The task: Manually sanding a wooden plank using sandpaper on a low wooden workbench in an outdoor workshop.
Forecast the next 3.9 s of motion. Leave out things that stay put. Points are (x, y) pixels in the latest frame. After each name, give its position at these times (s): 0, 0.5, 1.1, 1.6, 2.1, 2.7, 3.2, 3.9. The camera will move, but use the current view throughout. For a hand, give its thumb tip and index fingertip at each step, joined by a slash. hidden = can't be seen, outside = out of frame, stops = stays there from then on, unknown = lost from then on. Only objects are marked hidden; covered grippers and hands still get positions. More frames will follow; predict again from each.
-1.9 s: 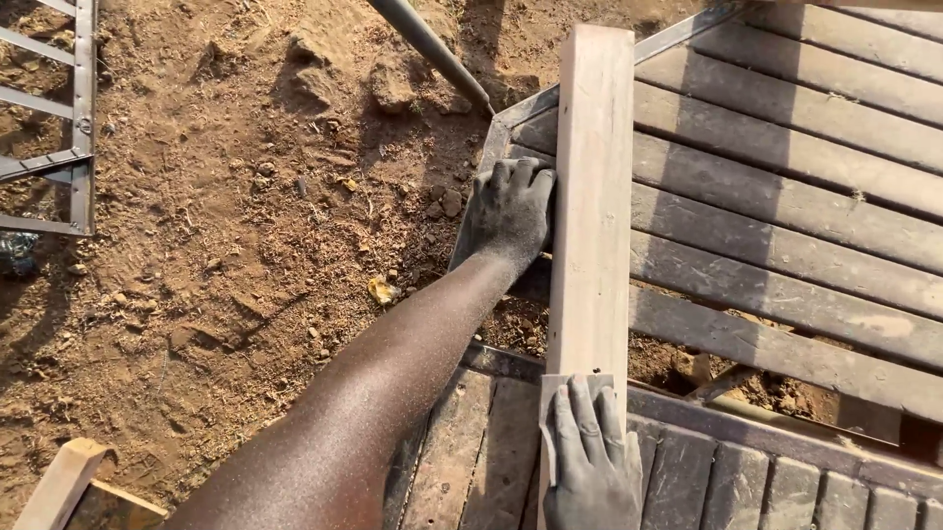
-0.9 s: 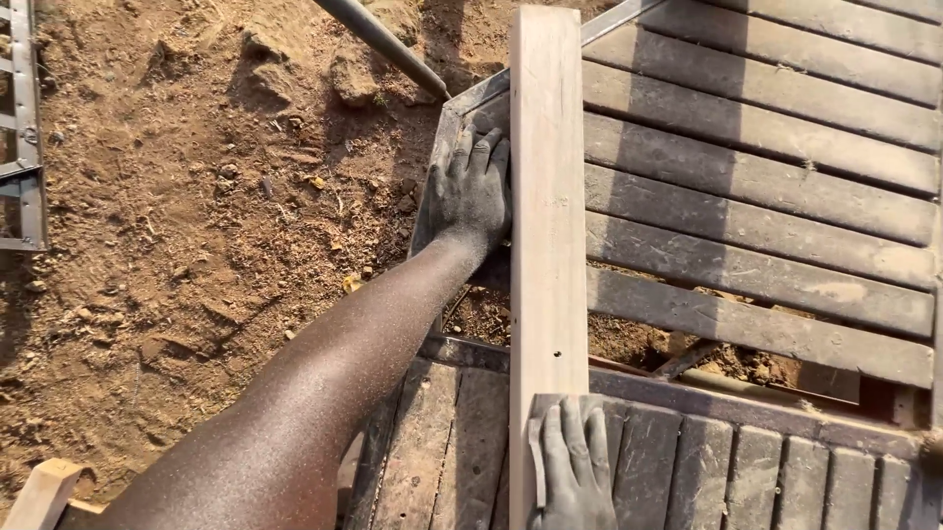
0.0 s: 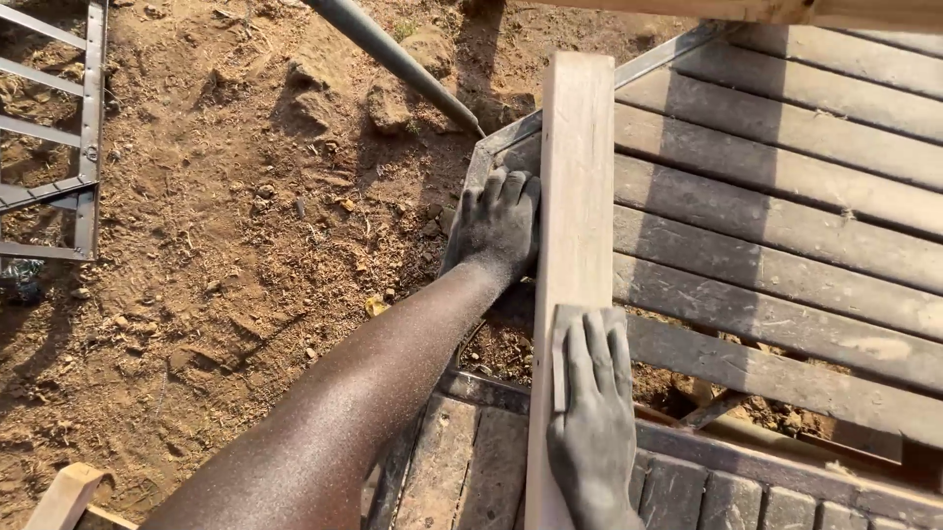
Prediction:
gray sandpaper sanding block: (588, 350) (607, 110) (604, 168) (608, 159) (584, 100) (565, 130) (567, 194) (569, 337)
left hand: (522, 200)/(534, 180) (527, 152)/(530, 144) (529, 145)/(541, 110) (528, 155)/(530, 145) (555, 138)/(547, 96) (556, 140)/(551, 106) (531, 151)/(544, 111) (519, 165)/(535, 107)
right hand: (579, 396)/(576, 317) (591, 155)/(592, 105) (610, 197)/(589, 137) (602, 182)/(597, 130) (578, 137)/(566, 83) (542, 152)/(557, 108) (561, 223)/(557, 166) (514, 357)/(546, 319)

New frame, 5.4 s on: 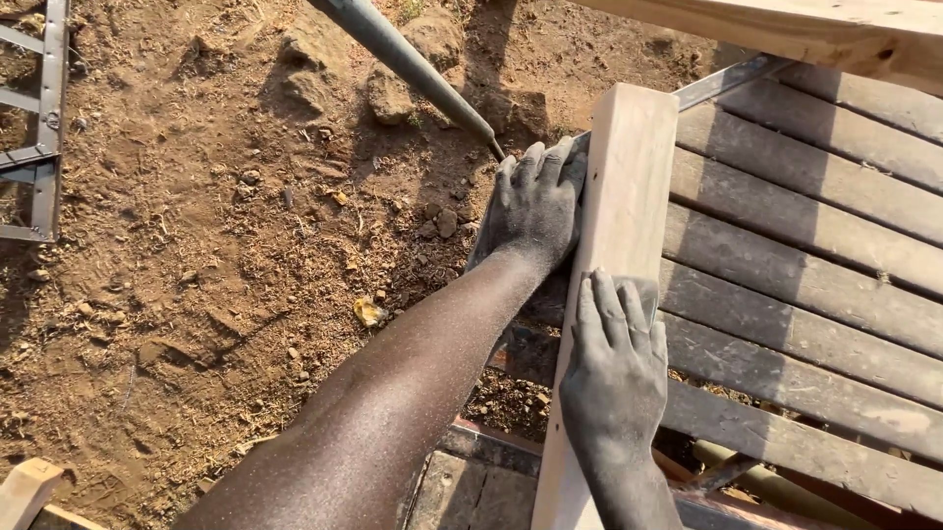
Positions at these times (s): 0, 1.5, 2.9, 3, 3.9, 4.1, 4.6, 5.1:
gray sandpaper sanding block: (619, 312) (640, 187) (641, 195) (638, 217) (640, 314) (633, 375) (617, 496) (610, 507)
right hand: (595, 340)/(588, 281) (616, 206)/(608, 159) (620, 224)/(609, 165) (610, 247)/(614, 182) (618, 369)/(617, 288) (629, 428)/(604, 348) (528, 528)/(590, 472) (601, 481)/(659, 481)

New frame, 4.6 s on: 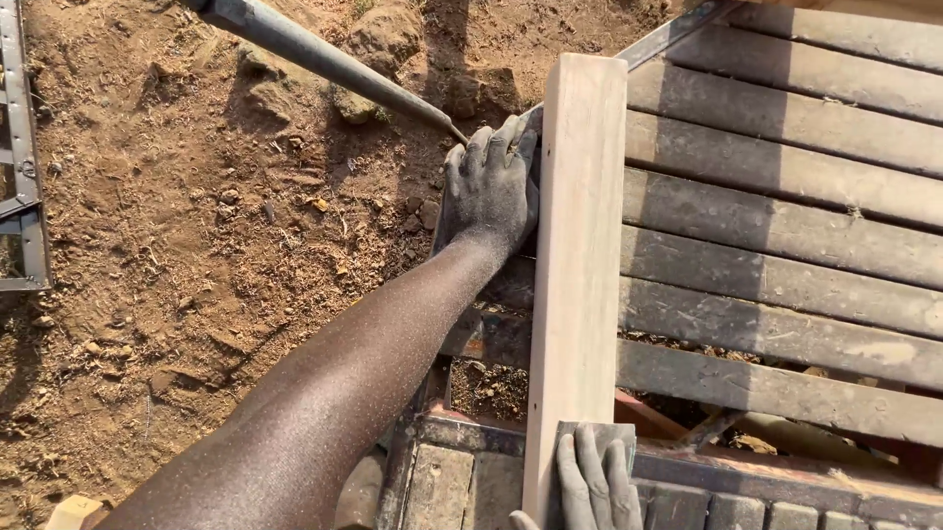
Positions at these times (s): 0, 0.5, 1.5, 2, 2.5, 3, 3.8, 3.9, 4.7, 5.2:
gray sandpaper sanding block: (595, 462) (591, 473) (609, 370) (612, 363) (608, 445) (607, 439) (594, 472) (596, 481) (610, 173) (611, 153)
right hand: (513, 503)/(566, 443) (578, 450)/(638, 443) (604, 337)/(639, 345) (614, 323)/(631, 344) (612, 404)/(638, 451) (613, 397)/(623, 412) (589, 436)/(614, 454) (594, 446)/(617, 462) (610, 122)/(639, 159) (612, 104)/(651, 136)

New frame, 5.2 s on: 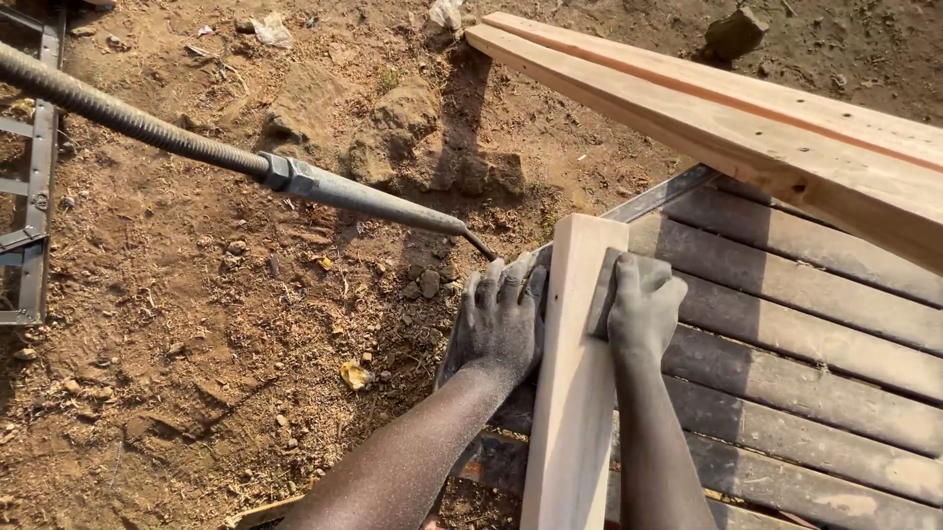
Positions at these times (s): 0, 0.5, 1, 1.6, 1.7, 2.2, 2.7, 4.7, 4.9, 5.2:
gray sandpaper sanding block: (619, 294) (621, 246) (599, 276) (586, 310) (590, 271) (596, 242) outside (639, 367) outside (591, 517)
left hand: (523, 296)/(538, 270) (525, 290)/(540, 265) (529, 290)/(542, 262) (527, 280)/(538, 257) (539, 286)/(535, 264) (542, 288)/(534, 263) (528, 301)/(540, 275) unknown
right hand: (624, 257)/(655, 282) (618, 209)/(653, 231) (587, 243)/(633, 265) (580, 279)/(625, 305) (576, 237)/(628, 263) (577, 211)/(630, 235) (555, 476)/(609, 490) (630, 336)/(676, 361) (574, 514)/(595, 519) (573, 477)/(589, 487)

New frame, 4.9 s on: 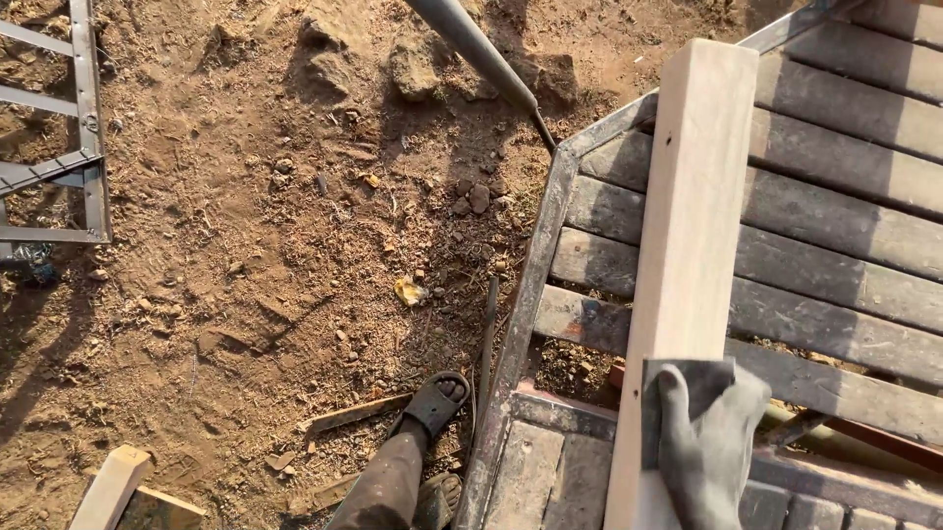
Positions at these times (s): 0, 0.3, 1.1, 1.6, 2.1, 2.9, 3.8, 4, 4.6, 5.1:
gray sandpaper sanding block: (684, 406) (690, 376) (713, 121) (720, 119) (731, 190) (702, 362) (710, 199) (680, 225) (716, 150) (722, 211)
right hand: (673, 372)/(689, 386) (674, 330)/(681, 356) (696, 82)/(754, 107) (718, 76)/(763, 107) (743, 141)/(749, 187) (693, 325)/(730, 355) (702, 159)/(757, 190) (667, 190)/(722, 215) (721, 102)/(746, 146) (722, 161)/(742, 208)

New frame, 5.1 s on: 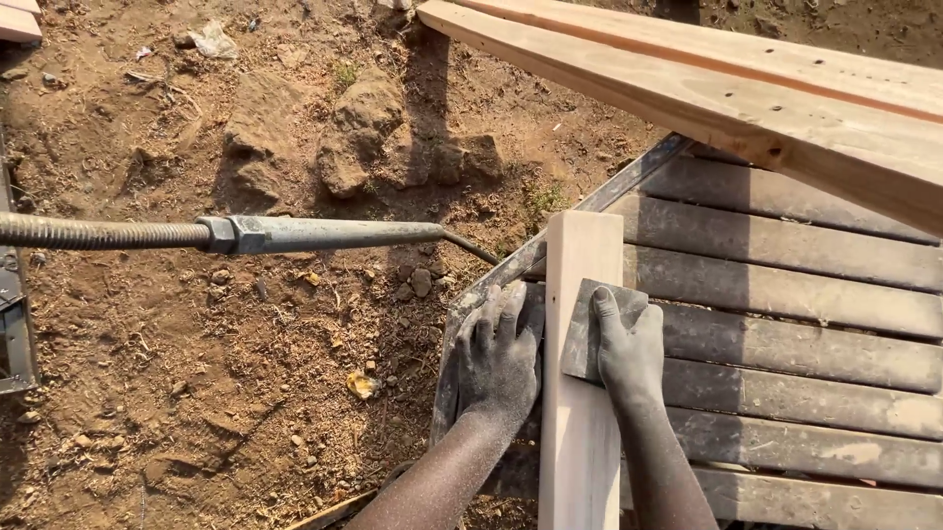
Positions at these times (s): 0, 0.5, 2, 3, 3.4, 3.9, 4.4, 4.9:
gray sandpaper sanding block: (601, 330) (622, 269) (621, 467) outside outside outside outside outside
left hand: (522, 339)/(522, 342) (527, 337)/(527, 341) (526, 337)/(530, 330) (518, 375)/(526, 349) (520, 375)/(524, 349) (521, 382)/(521, 354) stops
right hand: (593, 289)/(621, 321) (619, 230)/(649, 255) (622, 427)/(632, 460) outside outside outside outside outside

